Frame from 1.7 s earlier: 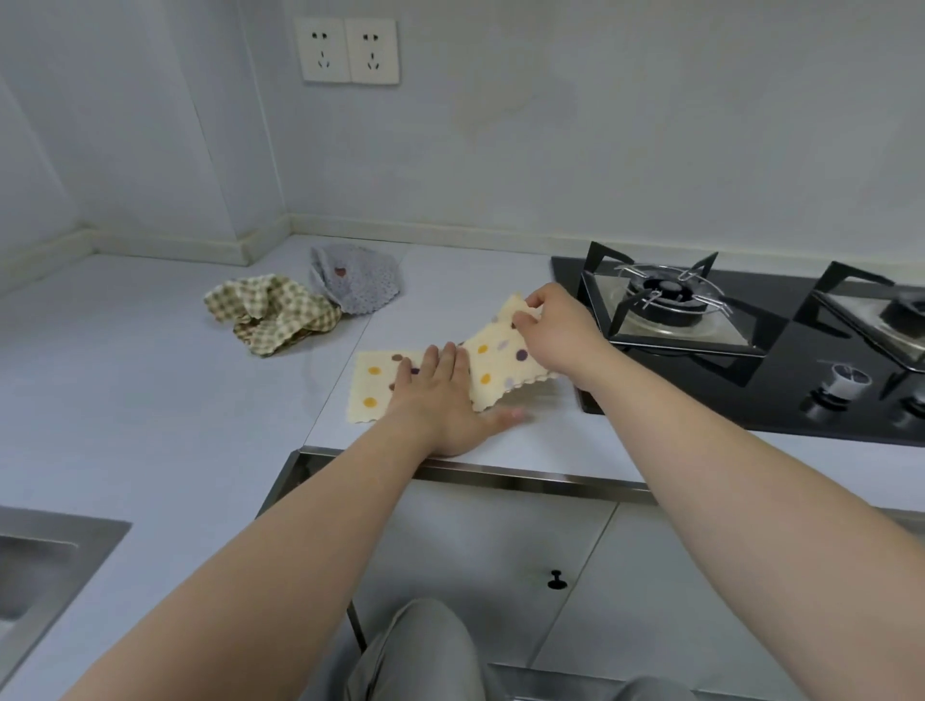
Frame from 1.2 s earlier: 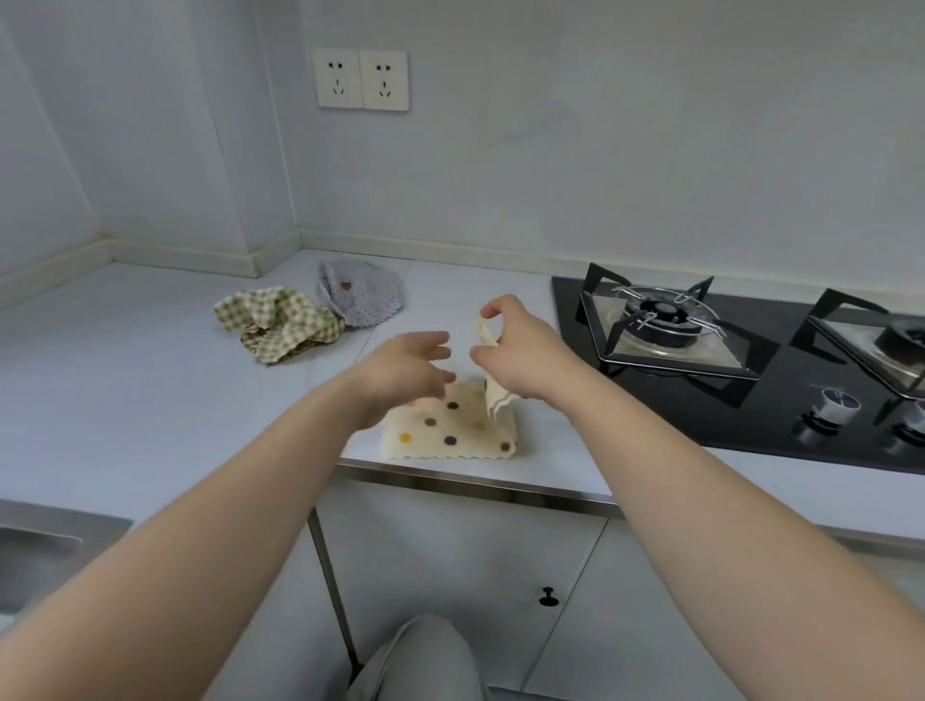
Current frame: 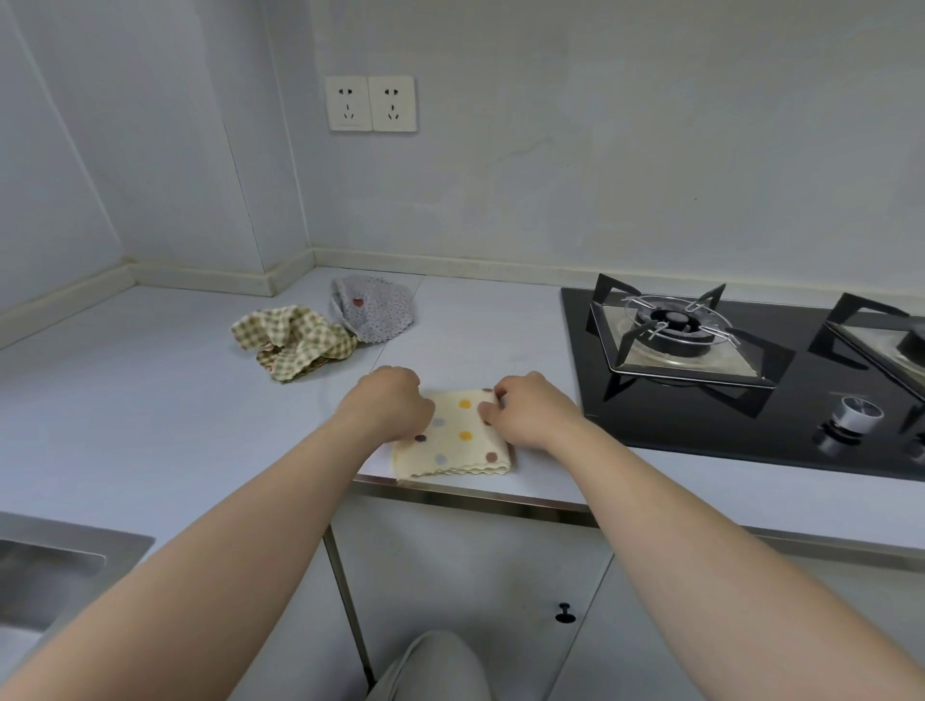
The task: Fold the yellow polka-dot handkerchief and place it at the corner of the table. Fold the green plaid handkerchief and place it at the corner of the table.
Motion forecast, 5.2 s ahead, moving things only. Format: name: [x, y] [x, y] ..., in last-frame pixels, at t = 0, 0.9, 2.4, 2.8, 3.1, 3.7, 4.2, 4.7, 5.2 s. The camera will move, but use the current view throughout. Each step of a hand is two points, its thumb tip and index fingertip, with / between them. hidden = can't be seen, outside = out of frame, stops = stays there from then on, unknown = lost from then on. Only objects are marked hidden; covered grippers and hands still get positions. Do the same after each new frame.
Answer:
yellow polka-dot handkerchief: [454, 432] [514, 382] outside outside outside outside outside outside outside
left hand: [413, 403]/[410, 391] [484, 323]/[491, 348] outside outside outside outside outside outside outside
right hand: [482, 400]/[497, 393] [563, 319]/[558, 335] unknown

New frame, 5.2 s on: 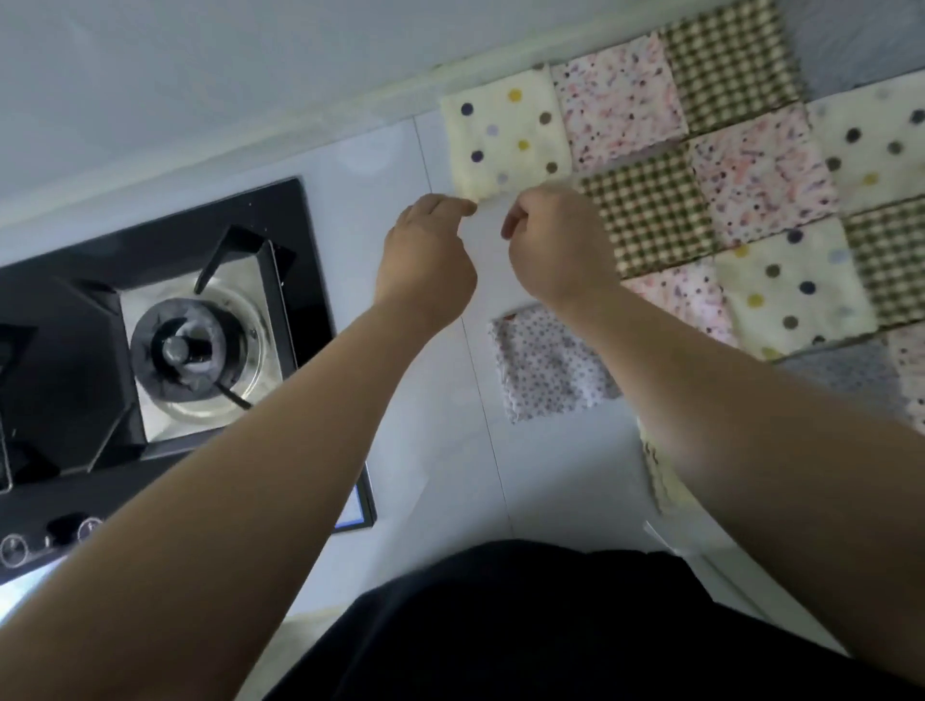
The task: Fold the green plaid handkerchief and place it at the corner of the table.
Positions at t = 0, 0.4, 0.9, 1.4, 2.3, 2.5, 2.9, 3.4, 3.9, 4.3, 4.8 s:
left hand: [441, 240]/[464, 199] [314, 422]/[342, 393] outside outside outside outside outside outside outside outside outside
right hand: [535, 217]/[512, 228] [403, 397]/[386, 403] outside outside outside outside outside outside outside outside outside

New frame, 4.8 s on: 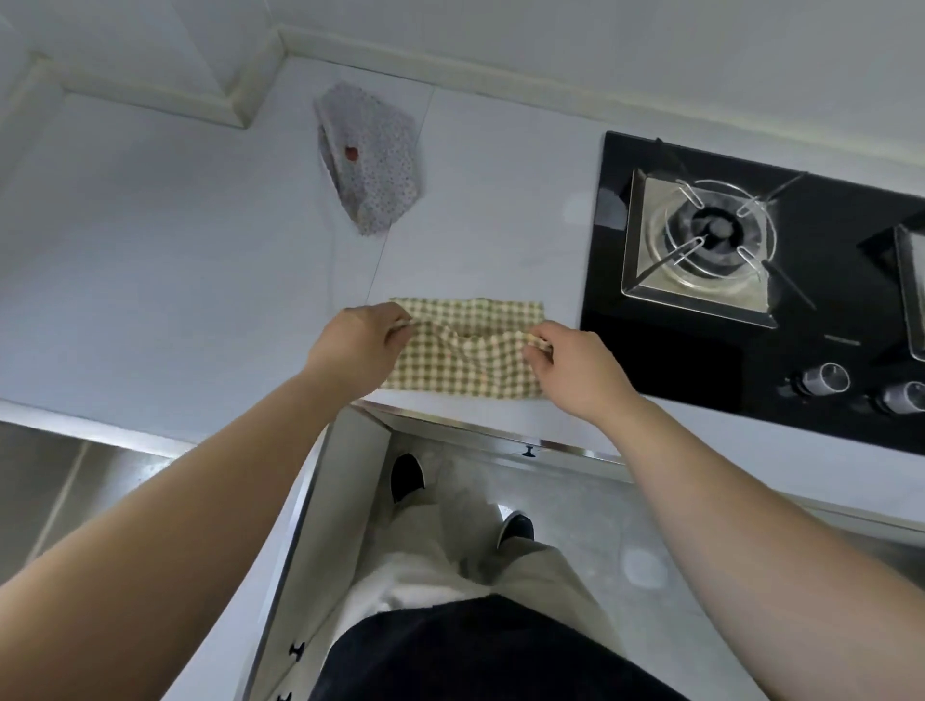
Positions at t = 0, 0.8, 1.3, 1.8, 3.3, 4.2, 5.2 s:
green plaid handkerchief: [467, 350] [467, 301] [469, 319] [474, 317] [504, 339] [442, 355] [445, 345]
left hand: [407, 323]/[403, 323] [460, 334]/[446, 292] [450, 373]/[451, 335] [436, 333]/[424, 322] [529, 399]/[489, 322] [399, 356]/[408, 326] [414, 353]/[432, 323]
right hand: [528, 344]/[526, 338] [479, 333]/[486, 297] [491, 373]/[500, 343] [505, 348]/[510, 348] [537, 328]/[545, 324] [435, 331]/[440, 292] [461, 350]/[460, 324]

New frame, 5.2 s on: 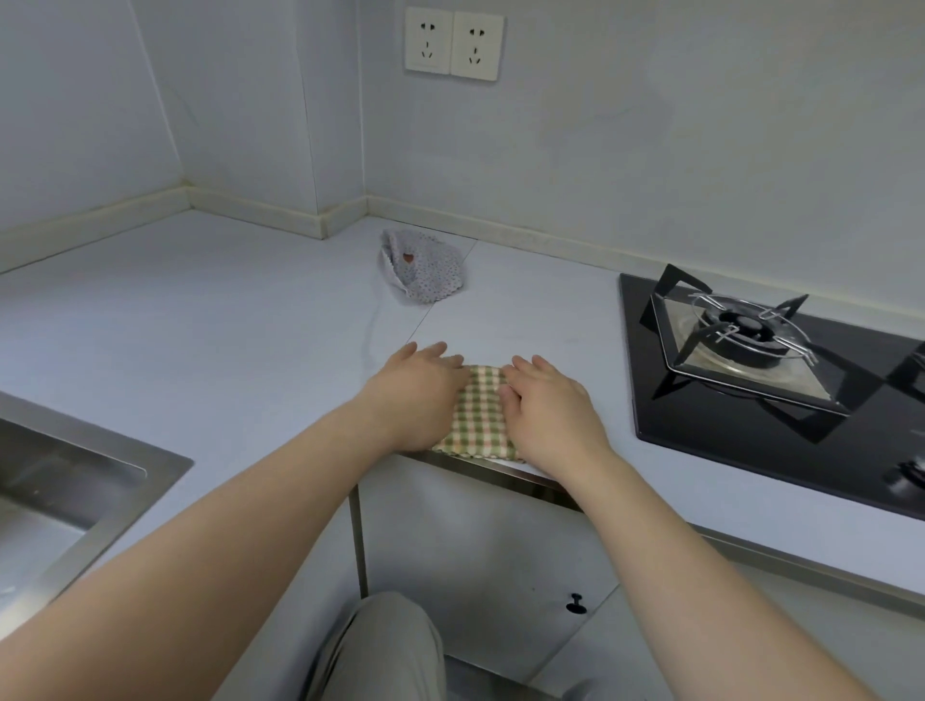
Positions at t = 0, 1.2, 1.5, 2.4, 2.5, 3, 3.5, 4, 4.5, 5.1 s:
green plaid handkerchief: [478, 412] [475, 423] [477, 412] [480, 366] [477, 360] [497, 374] [543, 375] [621, 317] outside outside
left hand: [451, 389]/[472, 368] [440, 383]/[452, 372] [458, 370]/[463, 343] [457, 289]/[462, 296] [445, 281]/[451, 286] [466, 297]/[464, 293] [504, 306]/[502, 317] [585, 244]/[587, 259] outside outside
right hand: [506, 385]/[503, 372] [500, 399]/[501, 385] [502, 385]/[528, 377] [510, 336]/[546, 369] [516, 313]/[543, 340] [553, 309]/[511, 346] [607, 309]/[579, 347] [691, 274]/[662, 304] outside outside

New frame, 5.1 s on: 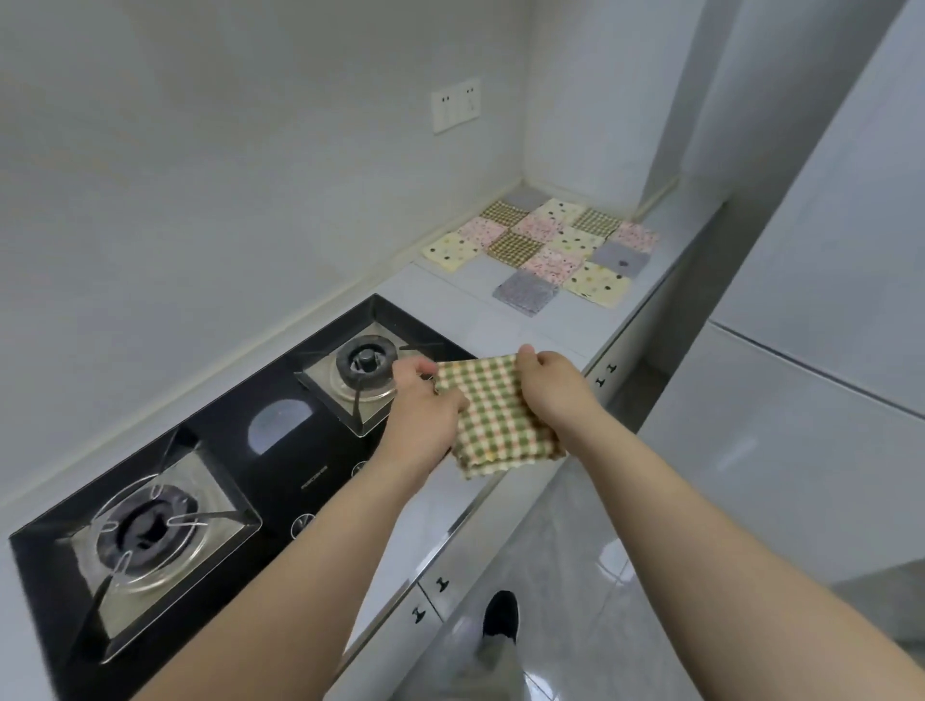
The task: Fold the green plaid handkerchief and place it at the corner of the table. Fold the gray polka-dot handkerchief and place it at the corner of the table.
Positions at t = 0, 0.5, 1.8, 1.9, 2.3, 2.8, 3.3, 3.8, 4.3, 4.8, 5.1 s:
green plaid handkerchief: [496, 413] [565, 332] [578, 306] [578, 306] [578, 306] hidden hidden hidden hidden hidden hidden
left hand: [459, 398]/[444, 367] [548, 336]/[547, 310] [552, 327]/[537, 324] [541, 342]/[529, 338] [479, 484]/[477, 477] outside outside outside outside outside outside
right hand: [528, 340]/[518, 371] [591, 312]/[583, 307] [569, 311]/[564, 314] [549, 317]/[545, 323] [478, 431]/[480, 445] [268, 693]/outside outside outside outside outside outside

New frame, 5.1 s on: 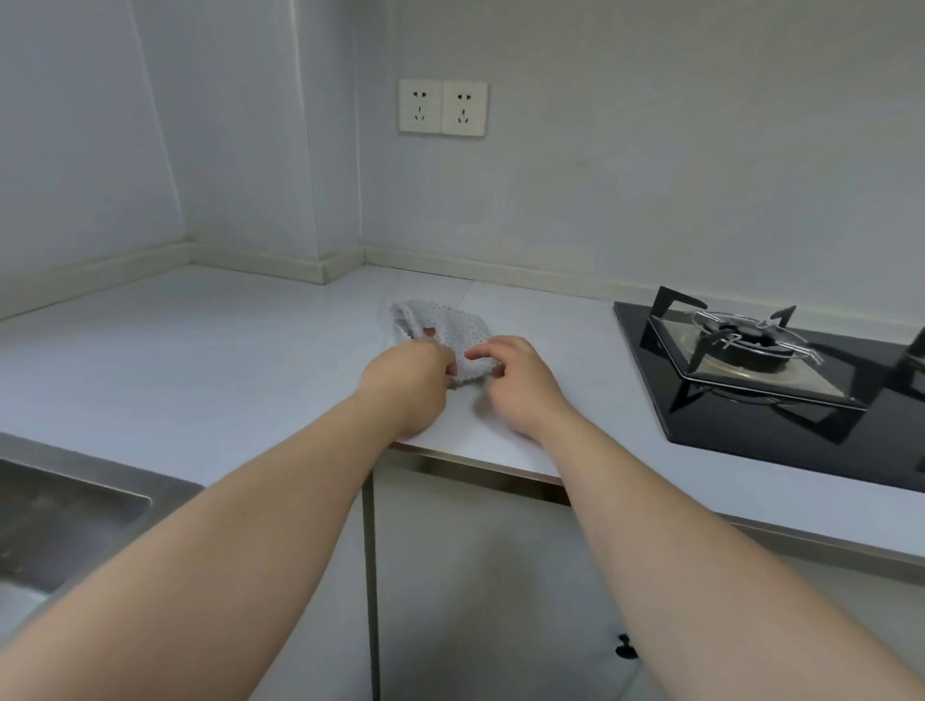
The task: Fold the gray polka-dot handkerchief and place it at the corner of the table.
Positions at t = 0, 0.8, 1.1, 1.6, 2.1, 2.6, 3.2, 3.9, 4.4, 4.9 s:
gray polka-dot handkerchief: [448, 338] [460, 315] [448, 306] [407, 300] [397, 278] [439, 341] [426, 253] [409, 346] [415, 363] [410, 367]
left hand: [440, 371]/[451, 367] [458, 249]/[471, 253] [402, 212]/[406, 221] [302, 213]/[327, 211] [309, 166]/[326, 176] [344, 209]/[346, 227] [327, 163]/[334, 182] [340, 267]/[341, 268] [338, 330]/[343, 325] [326, 384]/[327, 369]
right hand: [501, 384]/[467, 356] [514, 339]/[513, 345] [531, 286]/[528, 290] [500, 229]/[473, 212] [484, 202]/[481, 201] [523, 211]/[510, 222] [528, 177]/[527, 194] [496, 278]/[498, 280] [480, 319]/[481, 321] [478, 372]/[494, 373]

